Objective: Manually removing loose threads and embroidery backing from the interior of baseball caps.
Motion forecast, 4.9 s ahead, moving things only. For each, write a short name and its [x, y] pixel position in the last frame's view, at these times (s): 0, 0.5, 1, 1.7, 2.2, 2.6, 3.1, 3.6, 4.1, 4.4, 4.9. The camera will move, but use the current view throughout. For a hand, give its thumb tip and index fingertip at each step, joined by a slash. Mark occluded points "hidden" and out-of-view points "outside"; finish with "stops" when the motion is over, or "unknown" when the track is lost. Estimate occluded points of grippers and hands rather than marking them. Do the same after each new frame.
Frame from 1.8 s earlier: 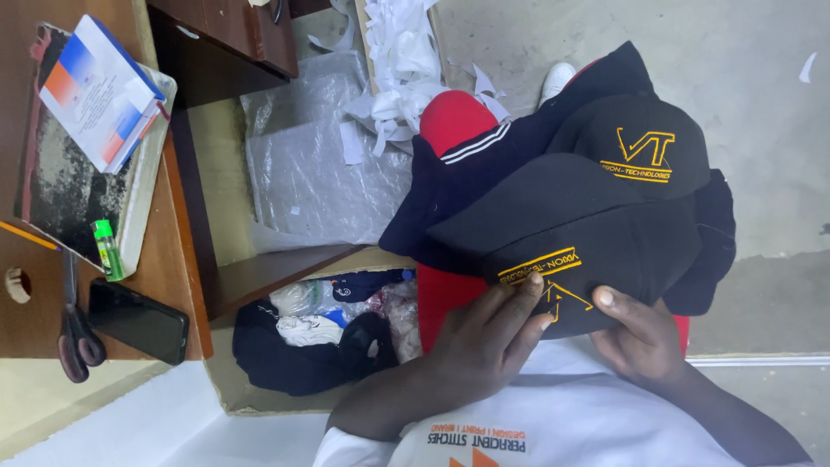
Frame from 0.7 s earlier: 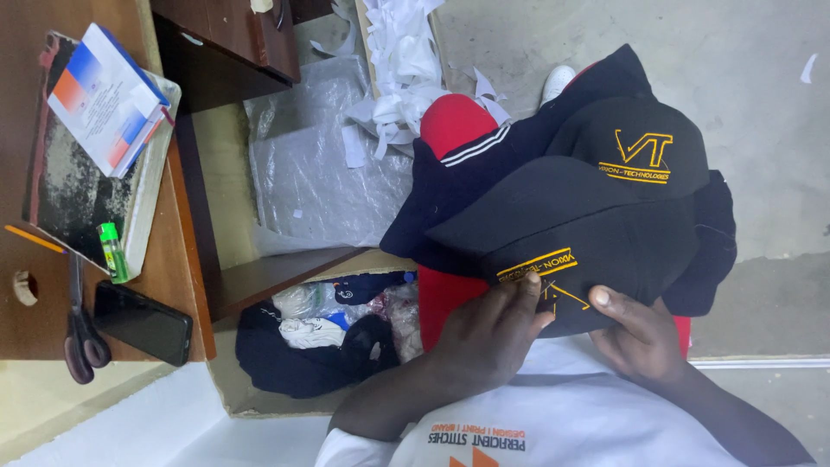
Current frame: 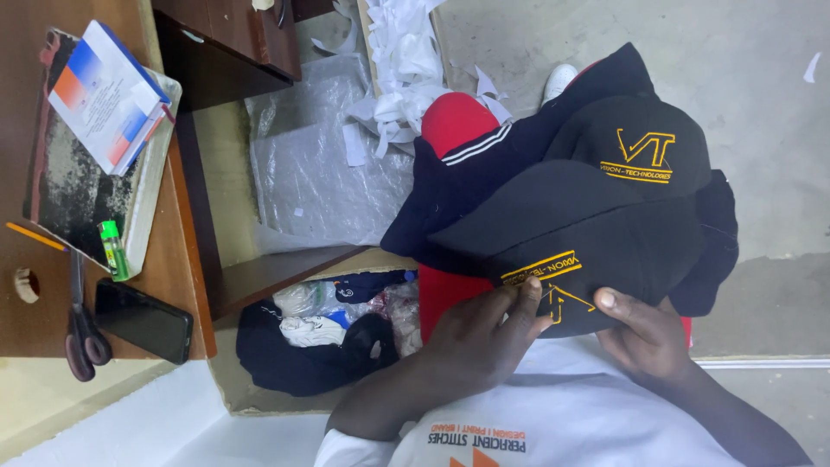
right hand: [602, 321]/[604, 289] [599, 324]/[598, 291] [595, 315]/[590, 289] [599, 318]/[595, 286] [593, 327]/[602, 291] [592, 320]/[600, 288] [594, 316]/[598, 285] [591, 323]/[597, 291] [593, 321]/[587, 289] [590, 323]/[590, 290] [604, 304]/[590, 313]

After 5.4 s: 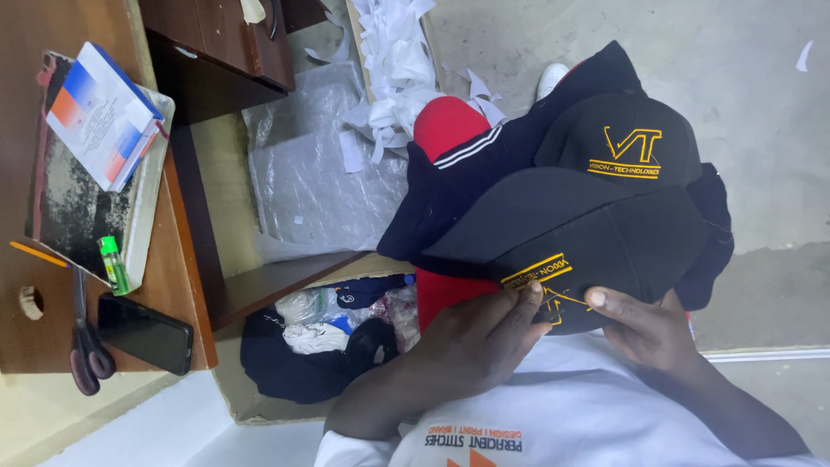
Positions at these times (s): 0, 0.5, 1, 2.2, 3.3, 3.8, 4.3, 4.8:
right hand: [598, 301]/[587, 256] [593, 298]/[580, 268] [589, 314]/[587, 281] [593, 296]/[580, 300] [582, 304]/[575, 258] [587, 301]/[577, 255] [585, 305]/[578, 275] [587, 306]/[575, 259]

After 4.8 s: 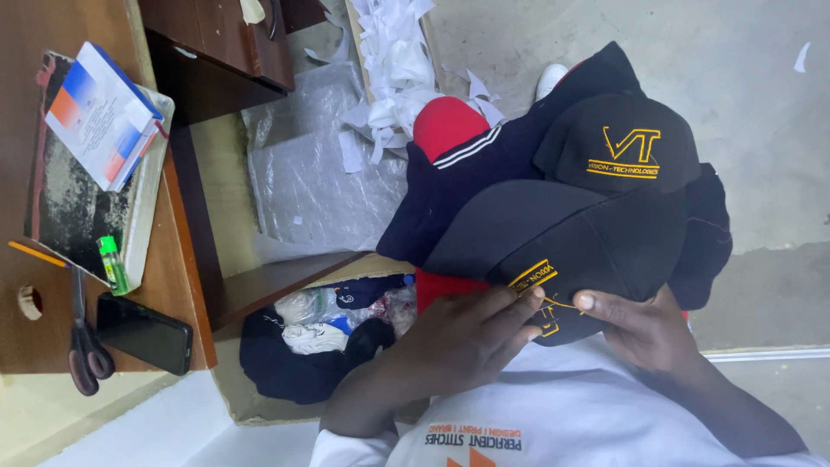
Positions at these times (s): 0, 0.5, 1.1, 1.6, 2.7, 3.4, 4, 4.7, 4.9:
black baseball cap with yellow logo: [565, 254] [564, 253] [562, 250] [562, 252] [568, 247] [581, 245] [580, 240] [582, 241] [590, 240]
left hand: [531, 337]/[533, 292] [532, 334]/[531, 288] [537, 320]/[532, 287] [545, 325]/[537, 287] [542, 331]/[535, 288] [543, 324]/[531, 279] [552, 321]/[542, 283] [552, 322]/[544, 282] [557, 317]/[547, 282]
right hand: [585, 305]/[573, 259] [582, 307]/[569, 276] [583, 306]/[587, 309] [589, 300]/[580, 253] [590, 313]/[579, 283] [588, 322]/[583, 300] [596, 321]/[587, 293] [595, 328]/[588, 300] [602, 325]/[593, 297]

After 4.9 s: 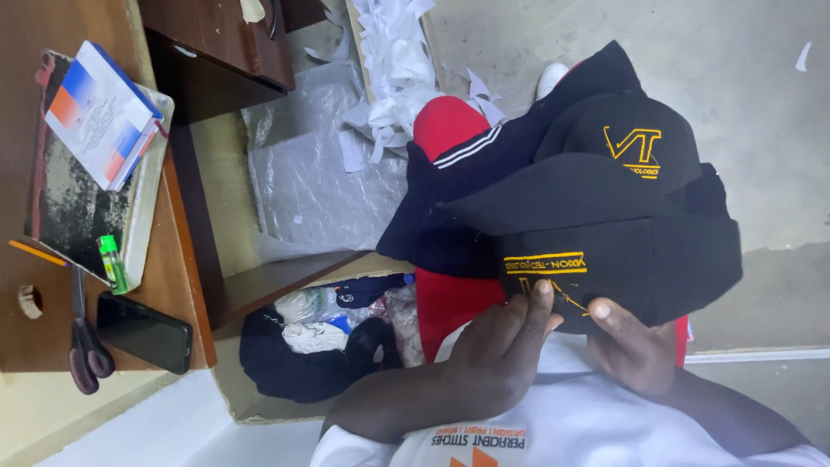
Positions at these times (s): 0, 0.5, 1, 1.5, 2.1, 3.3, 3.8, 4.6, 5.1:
black baseball cap with yellow logo: [590, 241] [595, 235] [543, 258] [536, 257] [533, 260] [527, 261] stops
left hand: [557, 319]/[547, 283] [552, 321]/[551, 271] [486, 306]/[497, 254] [528, 337]/[533, 291] [532, 338]/[535, 297] [533, 346]/[540, 305] [527, 343]/[536, 301] [529, 342]/[536, 301] [519, 338]/[529, 302]
right hand: [602, 327]/[593, 299] [611, 301]/[598, 315] [594, 278]/[573, 251] [592, 269]/[567, 248] [589, 265]/[563, 254] [584, 265]/[555, 252] [584, 263]/[553, 250] [581, 264]/[550, 247] [583, 253]/[547, 257]

